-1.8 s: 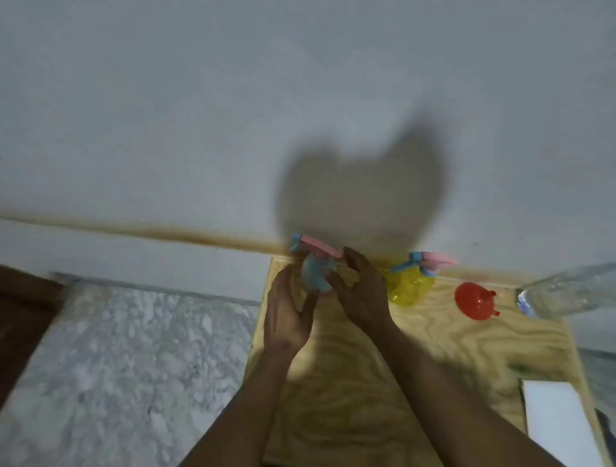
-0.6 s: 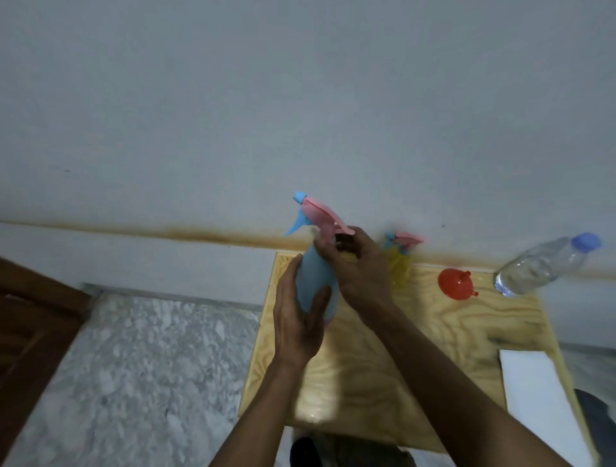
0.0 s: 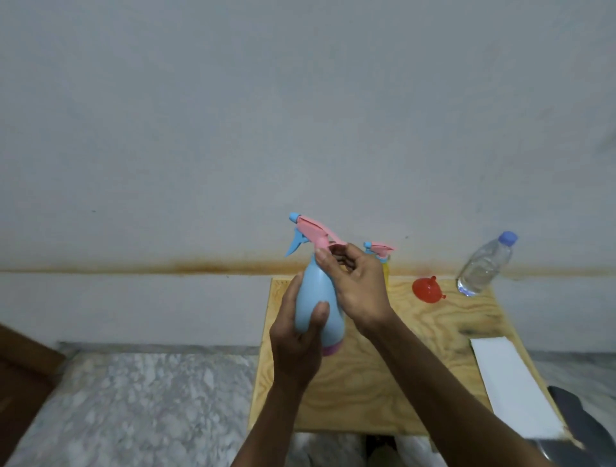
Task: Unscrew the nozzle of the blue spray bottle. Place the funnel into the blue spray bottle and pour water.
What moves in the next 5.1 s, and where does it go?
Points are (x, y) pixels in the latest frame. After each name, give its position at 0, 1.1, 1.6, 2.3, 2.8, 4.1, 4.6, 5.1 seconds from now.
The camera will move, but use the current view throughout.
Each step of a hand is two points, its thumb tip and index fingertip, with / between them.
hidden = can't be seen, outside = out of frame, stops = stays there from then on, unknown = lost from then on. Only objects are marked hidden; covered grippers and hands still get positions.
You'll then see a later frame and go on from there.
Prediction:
blue spray bottle body: (319, 306) (322, 298) (313, 298) (312, 309) (321, 327) (327, 345) (327, 352) (345, 359)
pink and blue spray nozzle: (314, 232) (324, 227) (331, 212) (317, 224) (429, 170) (362, 340) (366, 344) (366, 344)
left hand: (322, 302)/(302, 273) (322, 291)/(307, 261) (310, 289)/(296, 259) (318, 303)/(298, 268) (324, 323)/(298, 287) (341, 340)/(313, 319) (343, 351)/(314, 327) (360, 366)/(340, 343)
right hand: (319, 251)/(318, 251) (326, 243)/(329, 234) (323, 237)/(323, 232) (318, 246)/(322, 238) (427, 199)/(419, 196) (374, 348)/(370, 352) (381, 337)/(381, 336) (423, 306)/(426, 301)

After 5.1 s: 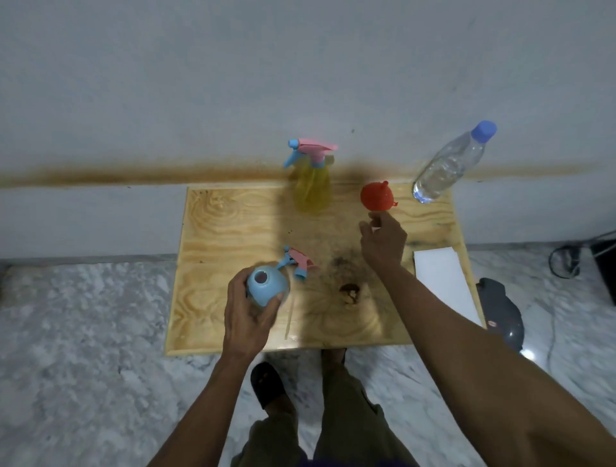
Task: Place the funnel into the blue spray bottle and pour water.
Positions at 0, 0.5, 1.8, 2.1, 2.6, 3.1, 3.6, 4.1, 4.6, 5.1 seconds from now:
blue spray bottle body: (268, 286) (264, 287) (263, 287) (256, 291) (252, 299) (265, 289) stops
red funnel: (377, 196) (371, 192) (277, 254) (260, 260) (252, 276) stops
clear plastic water bottle: (450, 166) (450, 166) (450, 166) (450, 166) (450, 166) (450, 166) (450, 166) (450, 166) (448, 169) (392, 249)
blue bottle cap: (483, 131) (483, 131) (483, 131) (483, 131) (483, 131) (483, 131) (483, 131) (483, 131) (479, 135) (423, 219)
left hand: (278, 298)/(256, 273) (276, 298)/(248, 276) (277, 295)/(251, 276) (271, 299)/(250, 272) (267, 305)/(247, 284) (265, 319)/(241, 301) (406, 246)/(388, 224) (461, 180)/(430, 153) (474, 170)/(448, 160) (421, 255)/(386, 224)
right hand: (364, 223)/(369, 216) (363, 195)/(382, 186) (270, 260)/(295, 238) (249, 288)/(276, 260) (249, 306)/(270, 267) (296, 294)/(319, 255) (472, 196)/(481, 190) (479, 138)/(495, 126) (475, 143)/(480, 131) (417, 231)/(422, 214)

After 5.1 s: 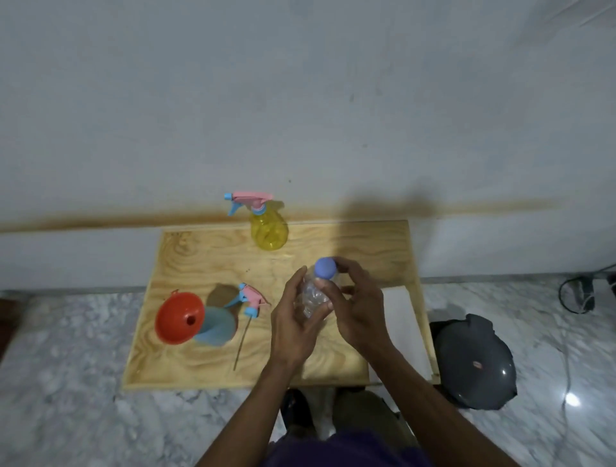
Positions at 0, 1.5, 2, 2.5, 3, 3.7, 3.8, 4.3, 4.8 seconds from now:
clear plastic water bottle: (315, 293) (304, 334) (304, 331) (310, 334) (312, 330) (311, 330) (311, 330) (313, 330) (301, 307)
blue bottle cap: (325, 268) (307, 330) (304, 329) (311, 329) (336, 291) (344, 318) (344, 318) (340, 330) (340, 330)
left hand: (329, 301)/(304, 269) (318, 355)/(299, 314) (315, 351)/(295, 313) (323, 354)/(295, 310) (323, 350)/(297, 314) (320, 350)/(296, 313) (320, 350)/(297, 314) (325, 357)/(292, 312) (178, 332)/(142, 320)
right hand: (322, 279)/(328, 262) (297, 333)/(312, 315) (298, 334)/(302, 307) (310, 331)/(310, 306) (331, 298)/(335, 274) (340, 325)/(342, 310) (340, 327)/(342, 311) (310, 365)/(325, 313) (278, 330)/(307, 286)

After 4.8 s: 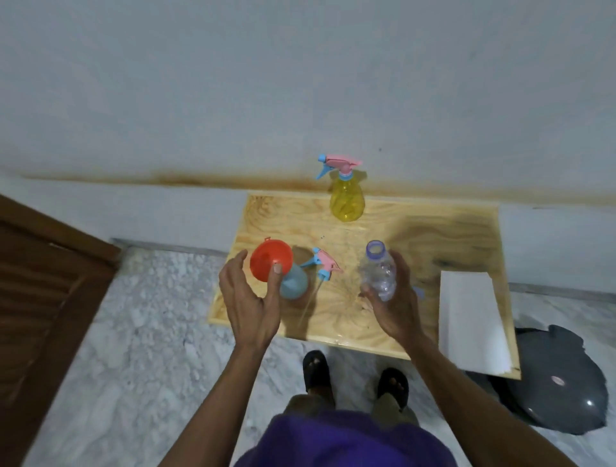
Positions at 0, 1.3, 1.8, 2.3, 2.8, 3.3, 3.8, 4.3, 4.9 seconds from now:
clear plastic water bottle: (378, 272) (322, 261) (322, 263) (320, 265) (320, 264) (322, 264) (322, 264) (321, 265) (382, 261)
left hand: (276, 266)/(247, 252) (278, 279)/(254, 240) (279, 278)/(255, 239) (278, 277)/(255, 238) (278, 277)/(255, 238) (279, 278)/(255, 238) stops
right hand: (358, 285)/(390, 249) (301, 277)/(306, 234) (304, 278)/(306, 235) (301, 280)/(303, 238) (302, 279)/(303, 236) (303, 280)/(305, 236) (304, 281)/(306, 235) (304, 282)/(306, 235) (354, 261)/(388, 235)

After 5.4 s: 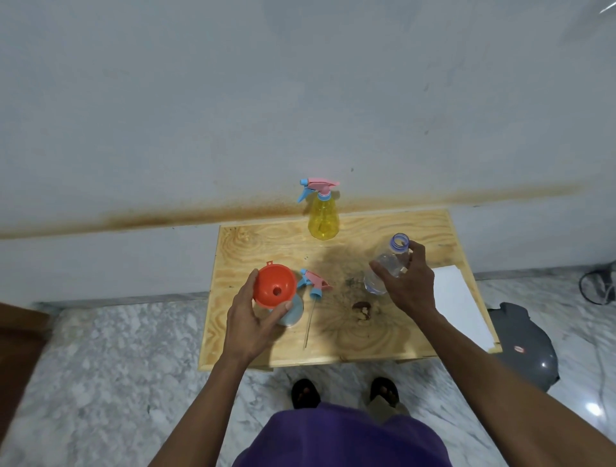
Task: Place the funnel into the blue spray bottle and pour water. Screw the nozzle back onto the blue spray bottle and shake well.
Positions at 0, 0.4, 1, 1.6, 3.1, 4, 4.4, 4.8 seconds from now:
blue spray bottle body: (291, 311) (291, 311) (291, 311) (291, 311) (281, 301) (261, 271) (271, 277) (279, 263)
pink and blue spray nozzle: (314, 281) (314, 281) (314, 281) (314, 281) (310, 279) (297, 115) (288, 156) (276, 168)
red funnel: (274, 285) (274, 284) (337, 269) (357, 292) (356, 355) stops
left hand: (291, 303)/(256, 269) (291, 303)/(254, 270) (355, 280)/(323, 261) (375, 294)/(349, 289) (295, 307)/(271, 286) (276, 268)/(243, 241) (283, 273)/(251, 245) (291, 257)/(260, 233)
right hand: (371, 266)/(400, 244) (370, 267)/(400, 244) (376, 272)/(398, 244) (380, 272)/(400, 245) (312, 287)/(320, 292) (287, 149)/(294, 136) (284, 186)/(290, 172) (277, 197)/(286, 184)

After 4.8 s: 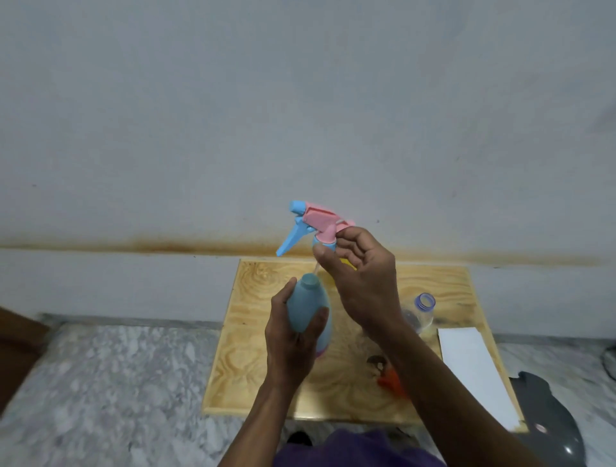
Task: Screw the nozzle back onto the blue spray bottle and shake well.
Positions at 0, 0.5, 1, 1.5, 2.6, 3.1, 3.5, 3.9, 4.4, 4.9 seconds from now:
blue spray bottle body: (309, 312) (309, 298) (303, 287) (291, 288) (292, 295) (298, 318) (309, 355) (336, 418) outside outside
pink and blue spray nozzle: (319, 221) (310, 246) (303, 225) (300, 224) (290, 237) (299, 253) (320, 283) (351, 331) (352, 461) (314, 458)
left hand: (322, 308)/(292, 279) (328, 290)/(298, 267) (318, 278)/(294, 250) (300, 276)/(280, 251) (301, 283)/(287, 258) (309, 306)/(289, 276) (320, 343)/(301, 311) (347, 423)/(325, 370) outside outside
right hand: (319, 249)/(327, 237) (308, 269)/(315, 255) (306, 251)/(304, 240) (297, 249)/(291, 244) (290, 253)/(290, 245) (295, 265)/(296, 259) (293, 291)/(300, 275) (334, 319)/(325, 333) (335, 444)/outside (299, 438)/(298, 459)

